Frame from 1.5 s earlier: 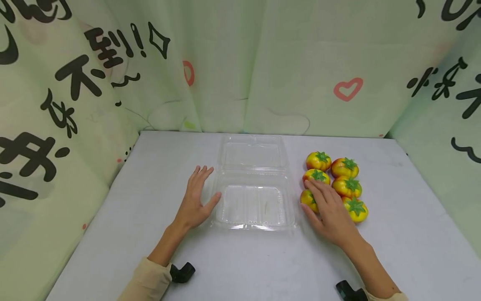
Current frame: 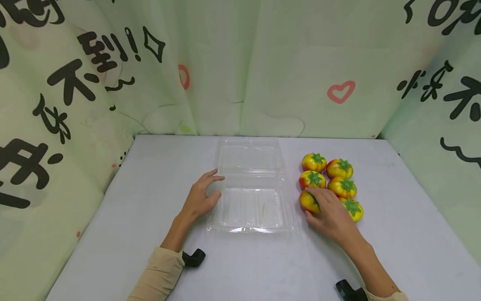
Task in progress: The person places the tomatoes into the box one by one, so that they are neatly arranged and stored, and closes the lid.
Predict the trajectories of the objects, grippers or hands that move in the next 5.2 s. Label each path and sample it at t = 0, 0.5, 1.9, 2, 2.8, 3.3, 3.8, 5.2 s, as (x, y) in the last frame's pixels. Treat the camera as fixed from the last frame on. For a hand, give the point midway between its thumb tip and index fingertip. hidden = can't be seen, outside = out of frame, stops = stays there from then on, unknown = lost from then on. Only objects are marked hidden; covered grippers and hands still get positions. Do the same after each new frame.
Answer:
yellow-red tomato with green stem: (310, 201) (302, 193) (273, 187) (271, 187) (258, 189) (249, 190) (241, 191) (230, 191)
right hand: (310, 201) (303, 193) (274, 188) (273, 188) (259, 188) (252, 188) (244, 190) (235, 188)

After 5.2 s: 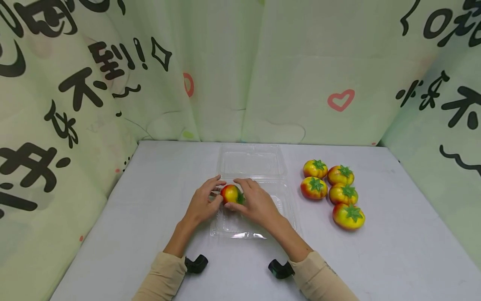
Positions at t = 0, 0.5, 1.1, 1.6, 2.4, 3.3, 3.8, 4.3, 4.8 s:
right hand: (237, 193) (248, 191) (265, 185) (277, 178) (286, 175) (301, 173) (308, 176) (309, 180) (312, 185)

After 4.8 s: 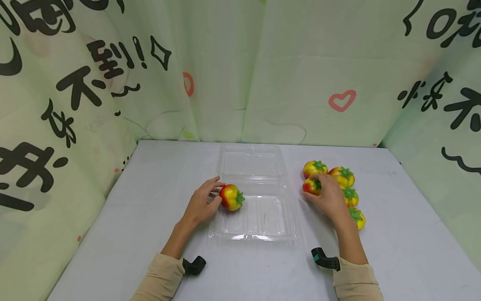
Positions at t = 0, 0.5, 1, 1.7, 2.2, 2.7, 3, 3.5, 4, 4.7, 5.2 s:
yellow-red tomato with green stem: (313, 186) (314, 187) (312, 187) (309, 184) (299, 184) (282, 189) (274, 192) (267, 197) (258, 202) (247, 210) (242, 214)
right hand: (313, 186) (314, 188) (314, 187) (311, 183) (301, 182) (284, 188) (277, 191) (269, 196) (261, 201) (250, 209) (245, 213)

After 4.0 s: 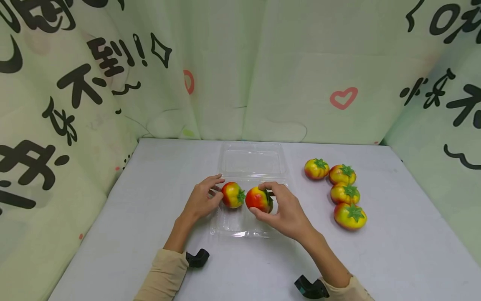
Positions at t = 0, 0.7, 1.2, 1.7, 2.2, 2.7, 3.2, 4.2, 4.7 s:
yellow-red tomato with green stem: (259, 200) (248, 208) (243, 212) (240, 216) (238, 217) stops
right hand: (262, 199) (251, 207) (246, 211) (243, 214) (242, 214) (240, 214) (246, 212) (263, 201) (273, 196)

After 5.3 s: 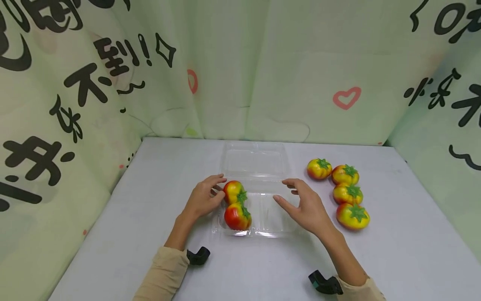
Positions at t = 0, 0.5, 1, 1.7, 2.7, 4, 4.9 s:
right hand: (285, 190) (291, 186) (296, 182) (302, 176) (313, 166) (317, 163) (317, 167)

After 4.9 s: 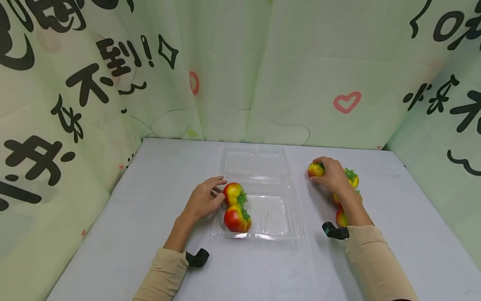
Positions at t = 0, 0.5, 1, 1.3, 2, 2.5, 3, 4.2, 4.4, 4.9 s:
yellow-red tomato with green stem: (318, 171) (317, 172) (315, 170) (314, 170) (312, 172) (307, 175) (302, 177) (286, 183) (282, 184) (271, 190)
right hand: (317, 170) (317, 171) (317, 170) (316, 170) (315, 172) (309, 175) (304, 176) (289, 184) (285, 185) (275, 189)

